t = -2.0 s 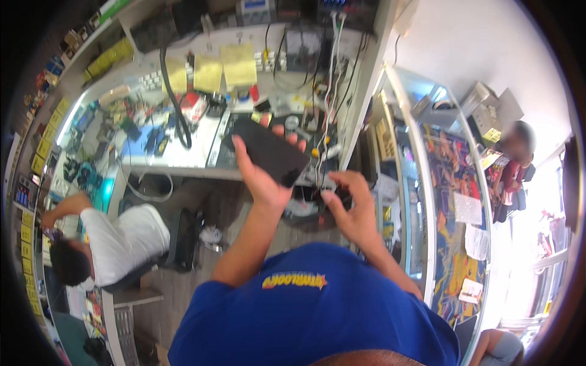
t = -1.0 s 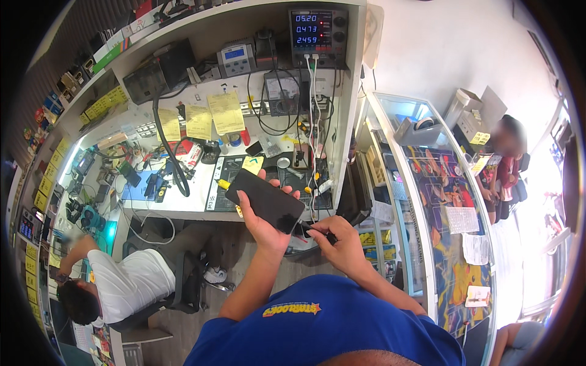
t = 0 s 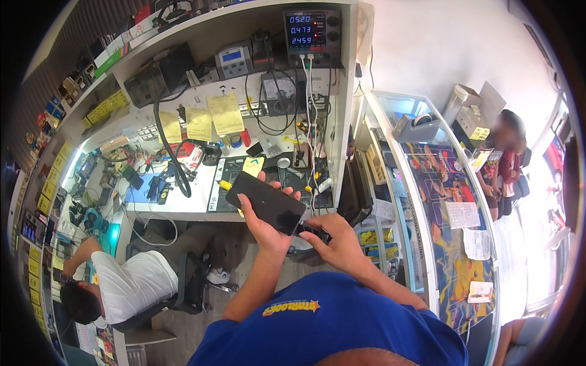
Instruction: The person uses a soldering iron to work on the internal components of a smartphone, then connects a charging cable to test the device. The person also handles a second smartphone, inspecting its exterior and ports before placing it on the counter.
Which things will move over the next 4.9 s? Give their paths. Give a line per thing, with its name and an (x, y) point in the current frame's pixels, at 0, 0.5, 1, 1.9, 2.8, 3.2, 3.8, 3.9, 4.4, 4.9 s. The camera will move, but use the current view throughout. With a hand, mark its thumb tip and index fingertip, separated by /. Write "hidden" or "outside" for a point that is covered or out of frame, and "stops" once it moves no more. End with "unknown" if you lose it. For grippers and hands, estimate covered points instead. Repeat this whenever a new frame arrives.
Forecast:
gold smartphone with black screen: (266, 202) (270, 207) (274, 207) (276, 215) (273, 217) (268, 216) (262, 207) (260, 209) (241, 210) (217, 217)
black charging cable: (311, 229) (309, 232) (313, 234) (319, 238) (323, 238) (323, 237) (316, 242) (308, 246) (295, 246) (277, 253)
left hand: (238, 196)/(263, 174) (243, 201)/(267, 179) (253, 198)/(273, 180) (258, 206)/(276, 188) (254, 206)/(272, 189) (246, 207)/(269, 188) (227, 206)/(267, 181) (225, 206)/(264, 181) (211, 205)/(239, 184) (185, 212)/(226, 193)
right hand: (305, 237)/(311, 220) (309, 237)/(312, 229) (310, 237)/(314, 232) (314, 243)/(317, 238) (311, 244)/(313, 238) (308, 242)/(310, 237) (301, 252)/(304, 242) (300, 255)/(303, 244) (319, 234)/(321, 227) (426, 203)/(425, 205)

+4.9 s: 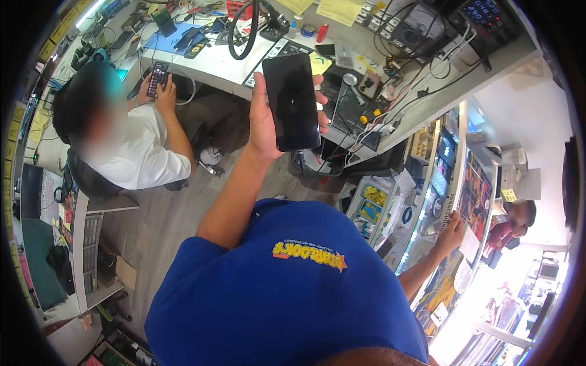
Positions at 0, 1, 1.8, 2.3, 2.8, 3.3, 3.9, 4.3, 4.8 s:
gold smartphone with black screen: (292, 102) (257, 94) (242, 101) (260, 126) (222, 122) (221, 87) (221, 87) (219, 90) (217, 90)
left hand: (250, 74)/(320, 79) (223, 76)/(275, 71) (206, 92)/(251, 76) (221, 116)/(268, 98) (198, 123)/(223, 107) (203, 88)/(224, 76) (202, 85)/(224, 76) (208, 88)/(223, 83) (201, 89)/(219, 81)
right hand: (458, 212)/(454, 212) (463, 217)/(457, 220) (462, 213)/(456, 215) (453, 210)/(449, 211) (463, 194)/(457, 196) (472, 202)/(465, 203) (475, 203)/(468, 206) (472, 217)/(470, 214) (472, 211)/(463, 209)

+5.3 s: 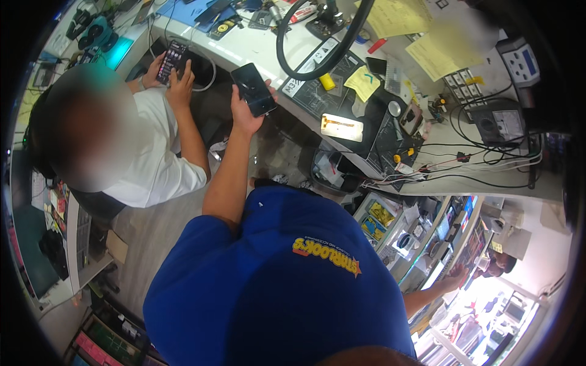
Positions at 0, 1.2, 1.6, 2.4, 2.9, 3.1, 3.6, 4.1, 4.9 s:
gold smartphone with black screen: (254, 90) (254, 104) stops
left hand: (232, 86)/(259, 78) (238, 91)/(262, 93) (238, 90)/(264, 92) (231, 95)/(271, 94) stops

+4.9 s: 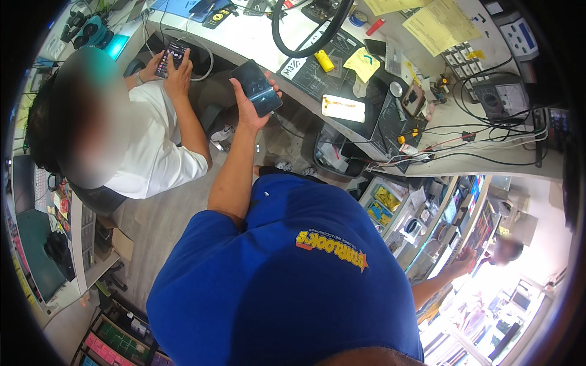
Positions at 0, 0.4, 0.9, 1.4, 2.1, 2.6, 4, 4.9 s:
gold smartphone with black screen: (256, 89) (256, 87) (292, 107) (271, 79) (333, 103) (333, 96) (507, 183) (514, 232)
black charging cable: (297, 135) (297, 135) (318, 155) (352, 145) (352, 137) (356, 136) (483, 164) (484, 205)
left hand: (229, 80)/(269, 74) (233, 77)/(267, 75) (274, 91)/(309, 89) (243, 60)/(280, 54) (308, 76)/(343, 76) (303, 71)/(347, 67) (534, 143)/(530, 169) (547, 195)/(530, 221)
right hand: (475, 252)/(469, 247) (476, 250)/(469, 246) (351, 164)/(358, 146) (358, 148)/(341, 146) (362, 146)/(365, 136) (362, 145)/(367, 134) (502, 192)/(515, 180) (507, 233)/(518, 229)

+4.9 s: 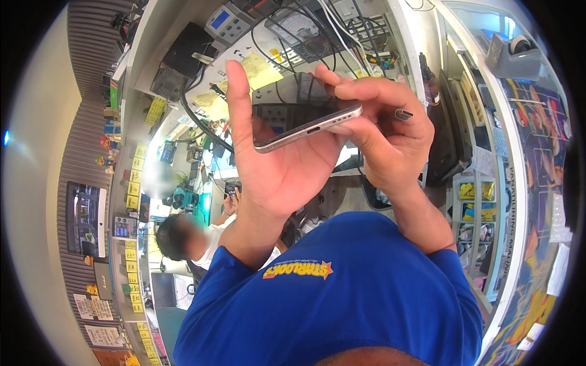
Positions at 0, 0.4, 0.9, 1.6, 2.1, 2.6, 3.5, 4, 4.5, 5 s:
gold smartphone with black screen: (300, 124) (310, 116) (316, 120) (315, 133) (290, 151) (246, 180) (266, 187) (262, 186) (253, 187) (236, 186)
black charging cable: (403, 115) (406, 118) (413, 123) (420, 133) (357, 165) (311, 186) (326, 151) (288, 192) (289, 192) (294, 192)
left hand: (228, 71)/(316, 61) (226, 73)/(313, 66) (247, 77)/(322, 72) (243, 85)/(331, 83) (255, 105)/(317, 100) (222, 164)/(249, 149) (248, 178)/(263, 167) (249, 180)/(259, 168) (232, 181)/(246, 166) (211, 187)/(229, 162)
right hand: (331, 127)/(342, 90) (342, 132)/(354, 94) (349, 130)/(359, 94) (347, 149)/(361, 106) (315, 165)/(317, 136) (303, 189)/(293, 176) (279, 158)/(283, 153) (264, 198)/(261, 191) (264, 194)/(267, 201) (263, 190)/(269, 208)

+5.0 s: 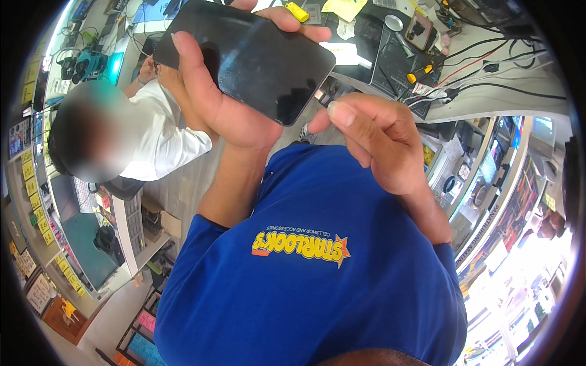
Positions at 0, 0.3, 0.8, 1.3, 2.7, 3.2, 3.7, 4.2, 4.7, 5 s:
gold smartphone with black screen: (249, 60) (245, 62) (254, 48) (248, 41) (230, 66) (239, 49) (271, 28) (331, 100) (348, 225) (349, 265)
black charging cable: (327, 101) (327, 107) (313, 99) (353, 112) (340, 112) (368, 94) (384, 83) stops
left hand: (170, 47)/outside (169, 53)/outside (186, 46)/outside (183, 40)/outside (174, 66)/(263, 16) (175, 42)/(255, 4) (209, 0)/(304, 8) (344, 87)/(357, 101) (343, 221)/(369, 209) (341, 270)/(373, 248)
right hand: (337, 104)/(316, 134) (334, 114)/(319, 139) (334, 105)/(315, 118) (344, 112)/(329, 122) (331, 125)/(320, 134) (313, 126)/(307, 132) (357, 168)/(359, 163) (382, 225)/(384, 222) (394, 214)/(399, 213) (391, 209)/(392, 208)

